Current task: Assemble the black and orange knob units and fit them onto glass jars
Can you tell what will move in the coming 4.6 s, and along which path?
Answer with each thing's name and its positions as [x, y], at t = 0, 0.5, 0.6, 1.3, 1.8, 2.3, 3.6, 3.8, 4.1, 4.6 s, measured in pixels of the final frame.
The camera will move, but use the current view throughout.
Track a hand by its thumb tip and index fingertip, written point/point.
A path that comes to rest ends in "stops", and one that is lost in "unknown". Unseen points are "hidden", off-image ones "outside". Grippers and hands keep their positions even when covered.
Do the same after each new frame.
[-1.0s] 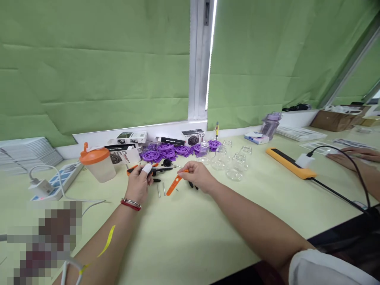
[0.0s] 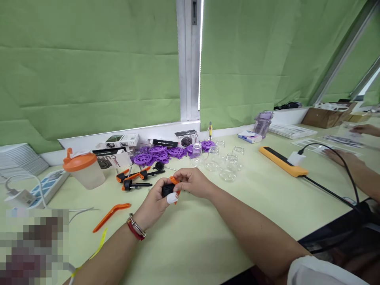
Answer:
black round knob with metal shaft: [167, 190] [161, 187] [150, 180] [145, 178] [144, 177] [166, 191] [168, 193] [167, 192] [169, 193] [168, 198]
orange bent lever handle: [175, 183] [166, 181] [157, 175] [152, 173] [152, 173] [174, 186] [176, 189] [170, 188] [173, 187] [176, 190]
thin metal pin: [154, 194] [154, 194] [154, 194] [155, 198] [164, 186] [174, 172] hidden hidden hidden hidden
left hand: [179, 194]/[175, 185] [159, 177]/[165, 179] [148, 173]/[155, 172] [141, 172]/[148, 167] [138, 171]/[147, 168] [163, 180]/[173, 179] [166, 181]/[172, 186] [162, 177]/[171, 178] [165, 180]/[173, 183] [174, 190]/[175, 191]
right hand: [172, 189]/[172, 182] [170, 187]/[164, 179] [168, 188]/[165, 185] [161, 212]/[162, 216] [156, 227]/[159, 231] [179, 164]/[181, 163] [166, 189]/[161, 190] [167, 199]/[158, 190] [171, 196]/[162, 191] [171, 201]/[162, 187]

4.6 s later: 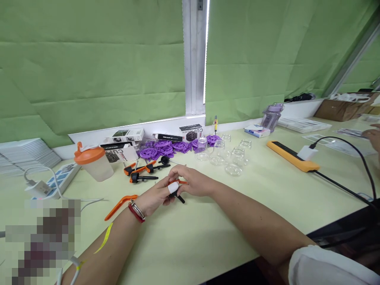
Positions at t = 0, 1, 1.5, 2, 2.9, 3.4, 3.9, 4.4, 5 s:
black round knob with metal shaft: [175, 191] [159, 177] [157, 176] [160, 177] [158, 175] [157, 175] [159, 168] [165, 168] [167, 171]
orange bent lever handle: [182, 183] hidden hidden hidden [154, 175] [158, 175] [162, 176] hidden hidden
black plastic nozzle tube: hidden [188, 168] [182, 176] [181, 178] [178, 179] [175, 185] [174, 185] [175, 190] [175, 190]
left hand: [179, 183]/[181, 184] [162, 168]/[161, 170] [160, 166]/[160, 167] [163, 168]/[162, 169] [170, 179]/[163, 170] [160, 172]/[156, 166] [178, 192]/[161, 157] [180, 200]/[164, 159] [180, 198]/[168, 160]
right hand: [177, 194]/[168, 180] [190, 173]/[192, 173] [180, 180]/[178, 176] [179, 182]/[178, 179] [178, 181]/[177, 180] [172, 188]/[173, 185] [167, 188]/[174, 183] stops

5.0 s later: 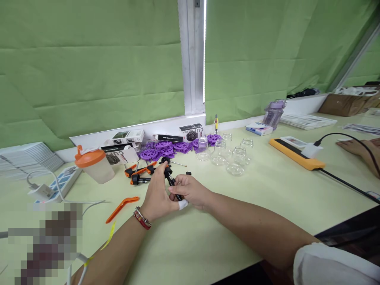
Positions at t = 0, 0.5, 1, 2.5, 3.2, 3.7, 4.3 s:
black round knob with metal shaft: [167, 172] [167, 173] [162, 177] [169, 199] stops
orange bent lever handle: hidden hidden [156, 183] [155, 207] stops
black plastic nozzle tube: [176, 191] [176, 191] hidden [167, 192] stops
left hand: [181, 199]/[168, 161] [183, 197]/[169, 163] [171, 185]/[164, 163] [169, 185]/[178, 187] [170, 183]/[177, 187] [170, 183]/[177, 191] [171, 185]/[175, 192]
right hand: [167, 188]/[176, 187] [167, 187]/[175, 187] [176, 171]/[179, 177] [177, 188]/[178, 190] [175, 182]/[175, 183] [172, 190]/[170, 190] [170, 196]/[172, 193]

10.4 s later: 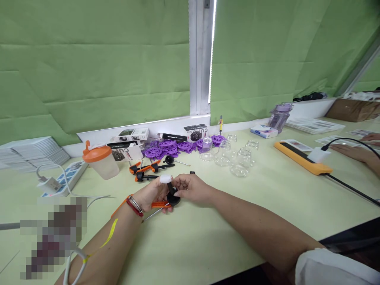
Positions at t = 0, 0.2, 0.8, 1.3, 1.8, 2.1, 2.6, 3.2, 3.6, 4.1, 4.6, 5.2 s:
black round knob with metal shaft: [173, 197] [173, 197] [173, 197] [173, 197] [173, 197] [173, 197] [175, 196] [177, 192] [178, 188] [174, 173] [170, 173] [171, 175]
orange bent lever handle: [159, 204] [159, 204] [159, 204] [159, 205] [159, 205] [159, 204] [160, 205] [165, 202] [165, 200] [165, 191] [165, 183] hidden
black plastic nozzle tube: [170, 187] [170, 187] [170, 187] [170, 186] [170, 186] [170, 186] [170, 185] [170, 183] [171, 182] [173, 179] [176, 183] [178, 184]
left hand: [173, 177]/[182, 189] [174, 177]/[181, 189] [174, 178]/[179, 188] [174, 177]/[178, 188] [174, 177]/[177, 188] [174, 177]/[179, 188] [172, 173]/[184, 187] [167, 170]/[184, 183] [169, 171]/[185, 177] [179, 183]/[176, 165] [185, 187]/[175, 165] [185, 189]/[173, 162]
right hand: [175, 196]/[175, 189] [173, 196]/[176, 190] [174, 196]/[178, 188] [175, 193]/[175, 190] [176, 193]/[177, 189] [176, 193]/[177, 189] [176, 191]/[176, 187] [177, 187]/[178, 181] [177, 183]/[180, 179] [178, 178]/[182, 188] [177, 182]/[182, 186] [179, 180]/[179, 179]

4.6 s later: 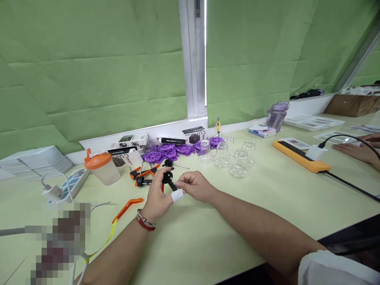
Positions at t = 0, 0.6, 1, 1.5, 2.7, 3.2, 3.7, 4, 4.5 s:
black round knob with metal shaft: [167, 177] [169, 179] [169, 181] [170, 181] [170, 182] stops
right hand: [174, 185]/[180, 189] [177, 184]/[177, 182] [179, 184]/[176, 186] [178, 184]/[175, 184] [179, 184]/[176, 184] [178, 183]/[177, 184] [179, 184]/[175, 185] [179, 182]/[179, 186] [180, 182]/[179, 188]

